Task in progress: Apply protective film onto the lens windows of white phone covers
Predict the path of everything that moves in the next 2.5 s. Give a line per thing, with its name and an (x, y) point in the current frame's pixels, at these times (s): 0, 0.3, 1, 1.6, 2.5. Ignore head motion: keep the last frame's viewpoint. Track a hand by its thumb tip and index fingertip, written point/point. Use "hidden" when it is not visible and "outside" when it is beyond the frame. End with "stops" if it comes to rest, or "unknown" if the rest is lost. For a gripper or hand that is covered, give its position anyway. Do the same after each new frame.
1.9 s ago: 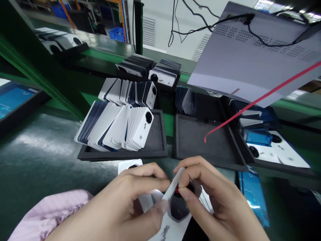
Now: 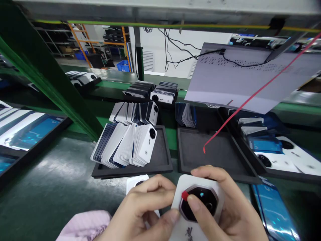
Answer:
white phone cover with red tab: (193, 224) (198, 224) (193, 221) (170, 195) (181, 203)
clear protective lens film: hidden hidden (150, 205) (167, 194) (183, 175)
left hand: (179, 212)/(195, 218) (186, 213)/(203, 215) (182, 200)/(193, 197) (165, 182)/(182, 174) (170, 190)/(184, 178)

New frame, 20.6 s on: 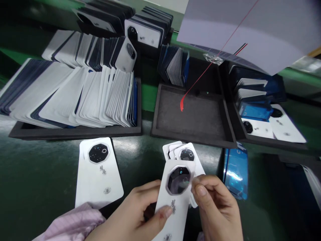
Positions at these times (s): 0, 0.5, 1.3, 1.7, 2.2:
white phone cover: (173, 203) (172, 204) (198, 180) stops
white phone cover: (102, 173) (102, 173) (104, 174) (136, 174) (137, 184)
clear protective lens film: (181, 180) (180, 182) (194, 160) stops
left hand: (173, 206)/(187, 207) (170, 213)/(187, 209) (100, 163)/(80, 167) (127, 168)/(119, 173) (128, 170)/(125, 166)
right hand: (195, 183)/(194, 189) (190, 181)/(191, 186) (205, 167)/(210, 161) (144, 197)/(149, 165) (149, 183)/(150, 190)

